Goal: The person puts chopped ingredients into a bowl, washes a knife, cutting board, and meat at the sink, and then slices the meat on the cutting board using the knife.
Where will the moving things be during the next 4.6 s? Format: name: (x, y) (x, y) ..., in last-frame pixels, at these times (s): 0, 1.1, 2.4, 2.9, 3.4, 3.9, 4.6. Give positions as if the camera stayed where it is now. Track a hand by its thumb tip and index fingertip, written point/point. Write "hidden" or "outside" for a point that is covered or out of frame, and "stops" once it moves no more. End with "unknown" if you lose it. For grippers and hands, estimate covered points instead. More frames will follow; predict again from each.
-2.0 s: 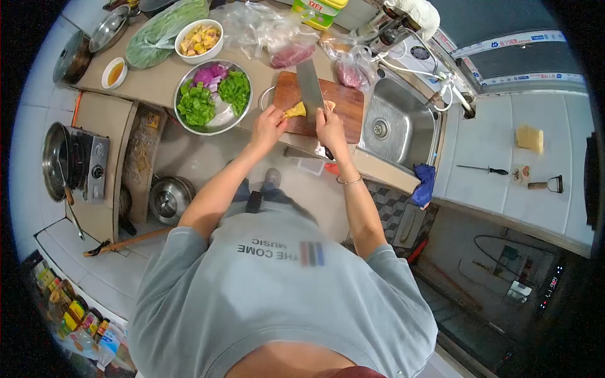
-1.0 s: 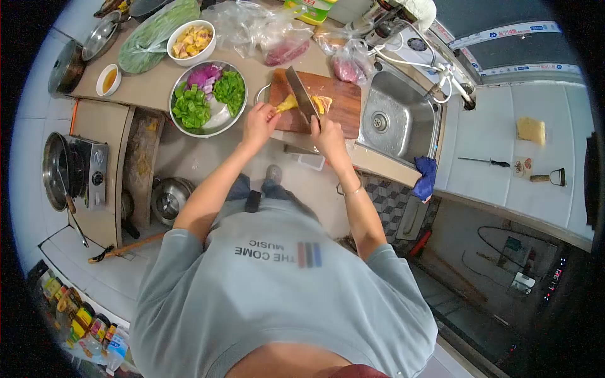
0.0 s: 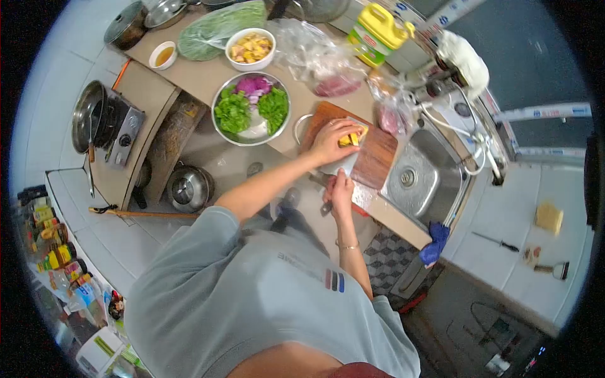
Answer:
steel cleaver with black handle: (341, 163) (254, 56) (437, 200) (450, 199) (448, 189) (441, 164) (453, 209)
yellow chicken pieces: (351, 139) (255, 38) (257, 47) stops
left hand: (357, 150)/(360, 130) (256, 41)/(262, 32) (451, 155)/(442, 156) (490, 146)/(480, 152) (488, 167)/(481, 169) (416, 162)/(416, 167) (438, 159)/(440, 160)
right hand: (340, 170)/(332, 182) (256, 60)/(255, 76) (433, 215)/(419, 217) (447, 209)/(438, 214) (449, 198)/(441, 205) (444, 180)/(447, 177) (452, 219)/(445, 217)

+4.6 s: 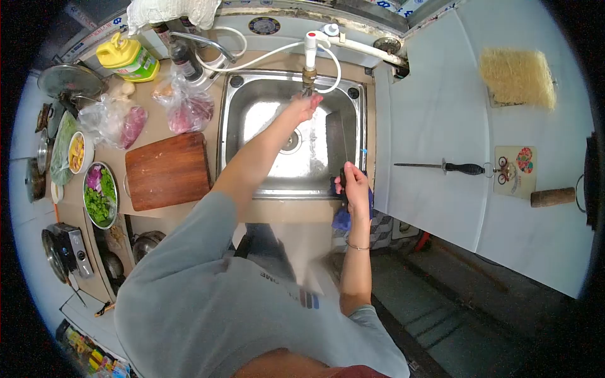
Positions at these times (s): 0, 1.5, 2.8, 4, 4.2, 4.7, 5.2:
steel cleaver with black handle: (343, 149) (297, 113) (293, 115) (303, 134) (301, 130) (303, 118) (330, 140)
wooden cutting board: (168, 171) (168, 171) (168, 171) (168, 171) (165, 171) (165, 194) (292, 128)
left hand: (309, 94)/(313, 94) (322, 114)/(321, 103) (282, 114)/(276, 108) (127, 201)/(124, 203) (130, 188)/(134, 188) (128, 214)/(138, 209) (254, 124)/(260, 127)
right hand: (346, 165)/(339, 166) (316, 139)/(308, 148) (300, 140)/(300, 130) (313, 133)/(311, 138) (313, 137)/(309, 138) (316, 128)/(312, 132) (334, 160)/(328, 166)

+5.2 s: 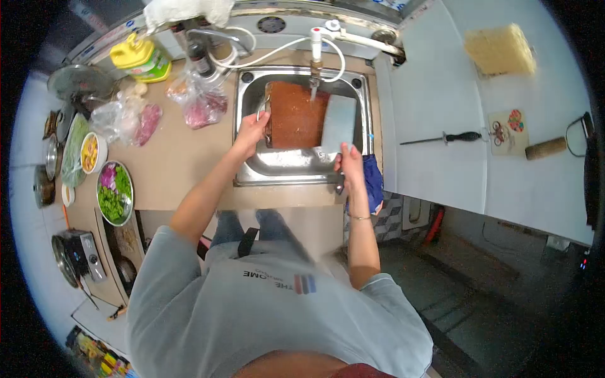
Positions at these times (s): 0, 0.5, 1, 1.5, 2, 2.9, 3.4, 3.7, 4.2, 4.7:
steel cleaver with black handle: (338, 126) (329, 119) (311, 129) (326, 115) (318, 123) (331, 106) (322, 115) (322, 108) (330, 72) (338, 59)
wooden cutting board: (302, 116) (311, 114) (315, 113) (318, 114) (316, 121) (309, 116) (310, 116) (285, 120) (250, 141) (235, 146)
left hand: (267, 113)/(273, 116) (279, 106)/(280, 112) (282, 102)/(285, 107) (294, 100)/(296, 107) (294, 106)/(296, 113) (287, 108)/(290, 113) (282, 111)/(285, 116) (261, 119)/(262, 125) (234, 153)/(235, 156) (214, 167)/(216, 167)
right hand: (343, 144)/(338, 150) (331, 134)/(328, 141) (316, 146)/(315, 153) (323, 134)/(323, 140) (321, 138)/(318, 146) (330, 129)/(330, 134) (322, 132)/(321, 141) (327, 121)/(335, 126) (321, 71)/(342, 41) (300, 54)/(319, 49)

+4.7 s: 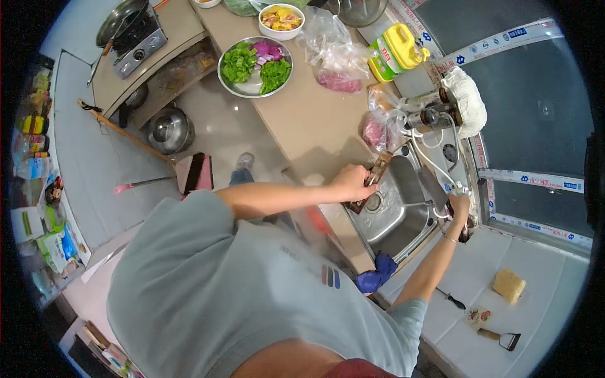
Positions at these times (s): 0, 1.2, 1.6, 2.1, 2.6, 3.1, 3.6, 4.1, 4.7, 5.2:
steel cleaver with black handle: (450, 210) (325, 142) stops
wooden cutting board: (372, 181) (314, 144) (318, 147) stops
piece of raw red meat: (339, 81) (339, 81) (344, 83) (342, 96) (341, 96) (353, 93) (347, 95) (339, 93) stops
clear plastic meat bag: (342, 69) (342, 69) (343, 72) (347, 101) (347, 105) (352, 95) (347, 95) (336, 95) stops
clear bag of white mushrooms: (327, 38) (327, 38) (333, 47) (336, 61) (339, 43) (333, 44) stops
left hand: (375, 188)/(369, 185) (293, 102)/(287, 102) (341, 39)/(348, 36) (347, 46)/(354, 40) (354, 48)/(358, 41) (335, 99)/(338, 95) (325, 92)/(330, 78) (248, 75)/(256, 60) (243, 74)/(251, 64) (241, 67)/(249, 61)
right hand: (449, 191)/(455, 199) (347, 139)/(352, 139) (334, 78)/(341, 74) (358, 120)/(364, 124) (361, 120)/(364, 121) (350, 97)/(352, 97) (339, 92)/(348, 97) (272, 79)/(275, 70) (267, 88)/(263, 76) (270, 79)/(267, 71)

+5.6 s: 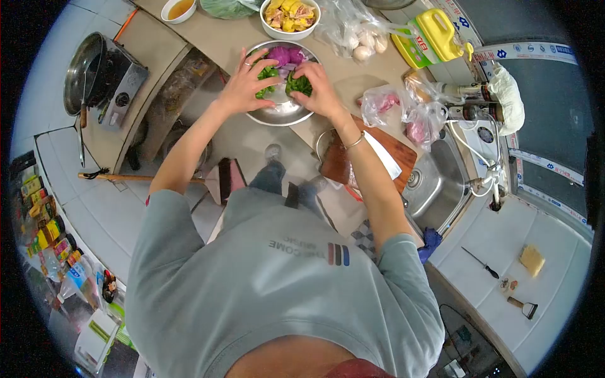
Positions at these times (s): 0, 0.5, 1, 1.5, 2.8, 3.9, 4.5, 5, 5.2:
piece of raw red meat: (385, 102) (385, 102) (385, 102) (385, 102) (421, 158) (451, 193) (438, 168) (453, 186) (447, 188)
left hand: (271, 98)/(280, 82) (307, 107)/(286, 81) (313, 97)/(295, 76) (333, 108)/(322, 90) (382, 70)/(383, 69) (508, 187)/(509, 185) (450, 169)/(439, 159) (455, 175)/(449, 176) (452, 163)/(449, 169)
right hand: (295, 93)/(297, 80) (329, 77)/(328, 72) (323, 94)/(324, 84) (372, 126)/(370, 121) (432, 163)/(424, 156) (456, 188)/(451, 186) (440, 163)/(437, 161) (458, 190)/(458, 185) (459, 174)/(454, 166)

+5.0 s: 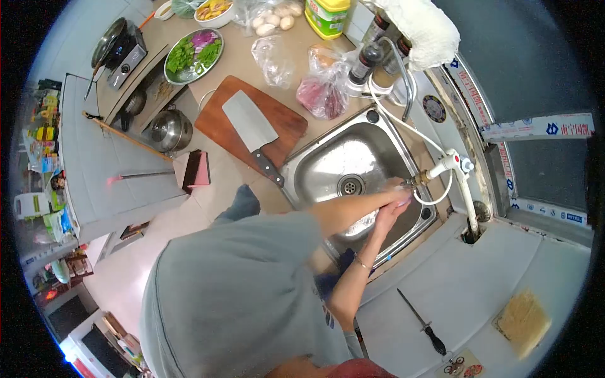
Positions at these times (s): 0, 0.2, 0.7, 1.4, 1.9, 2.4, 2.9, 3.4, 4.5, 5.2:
piece of raw red meat: (399, 197) (384, 195) (389, 201) (368, 192) (383, 187) (379, 181) (385, 184) (375, 200) (377, 192) (373, 195)
left hand: (410, 188)/(403, 189) (400, 165)/(399, 177) (405, 191)/(402, 181) (387, 181)/(389, 182) (384, 162)/(383, 167) (381, 173)/(387, 178) (387, 176)/(387, 176) (396, 180)/(394, 184) (385, 175)/(386, 185) (385, 177)/(382, 187)
right hand: (400, 198)/(408, 198) (400, 173)/(398, 166) (406, 187)/(397, 177) (385, 173)/(386, 172) (392, 185)/(392, 183) (378, 184)/(390, 174) (386, 186)/(393, 183) (391, 196)/(387, 192) (380, 194)/(386, 186) (388, 175)/(375, 175)

